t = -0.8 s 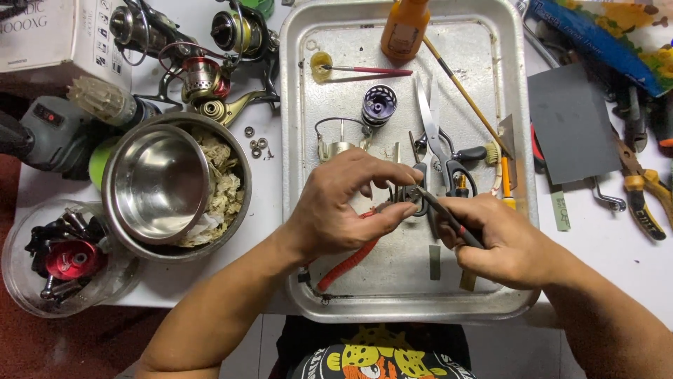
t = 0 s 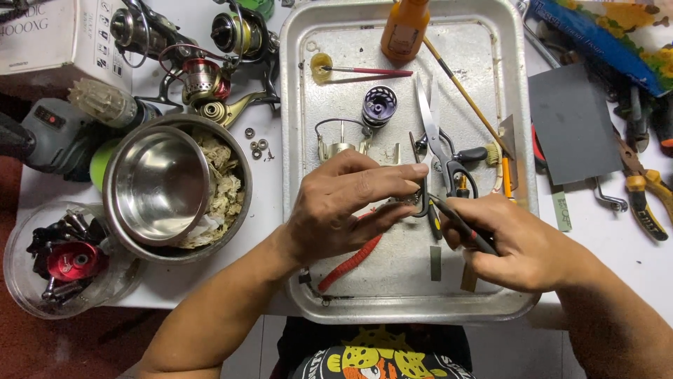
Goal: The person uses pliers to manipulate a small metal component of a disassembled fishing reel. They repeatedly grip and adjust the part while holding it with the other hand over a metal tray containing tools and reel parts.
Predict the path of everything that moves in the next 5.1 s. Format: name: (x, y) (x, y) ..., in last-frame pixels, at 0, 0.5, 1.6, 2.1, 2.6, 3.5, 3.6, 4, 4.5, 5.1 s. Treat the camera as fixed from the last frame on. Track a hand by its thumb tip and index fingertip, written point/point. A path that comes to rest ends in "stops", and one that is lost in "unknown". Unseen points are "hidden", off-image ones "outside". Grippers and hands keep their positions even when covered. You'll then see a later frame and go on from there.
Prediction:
black-handled small pliers: (463, 224) (473, 233) (471, 205) (476, 211) (471, 199) stops
small metal reel gear: (414, 198) (422, 237) (428, 219) (429, 219) (434, 218) (434, 221) (434, 221) (434, 223) stops
bent wire spring: (391, 202) hidden hidden hidden (402, 218) hidden hidden hidden hidden hidden
left hand: (416, 212)/(413, 185) (425, 245)/(425, 219) (429, 222)/(431, 205) (428, 229)/(425, 218) (432, 230)/(433, 200) (432, 222)/(436, 207) (434, 223)/(436, 208) (433, 226)/(434, 211) (436, 229)/(431, 212) (432, 233)/(431, 215)
right hand: (465, 253)/(460, 249) (476, 255)/(481, 251) (446, 214)/(439, 224) (439, 220)/(442, 218) (444, 217)/(444, 223) (442, 219)/(441, 225) (444, 220)/(444, 226) stops

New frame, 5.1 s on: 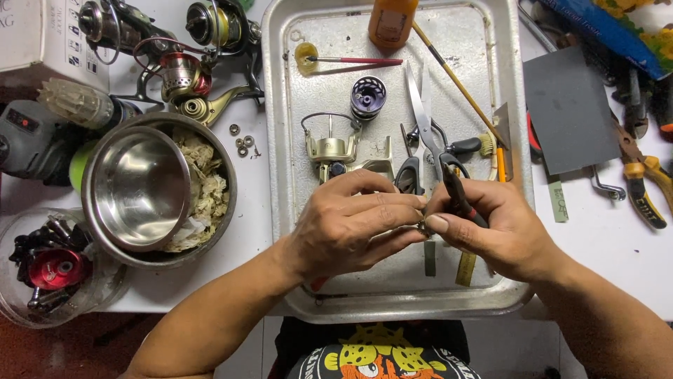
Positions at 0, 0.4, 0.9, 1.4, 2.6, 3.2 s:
black-handled small pliers: (459, 195) (459, 196) (457, 194) (449, 192) (479, 162) (480, 155)
bent wire spring: hidden hidden hidden (387, 230) hidden (409, 235)
left hand: (421, 233)/(419, 214) (425, 233)/(419, 217) (427, 237)/(422, 218) (425, 238)/(421, 215) (425, 246)/(453, 225) (372, 164)/(334, 137)
right hand: (430, 220)/(434, 228) (429, 225)/(434, 232) (428, 222)/(434, 231) (427, 219)/(427, 224) (452, 180)/(454, 182) (453, 176)/(451, 177)

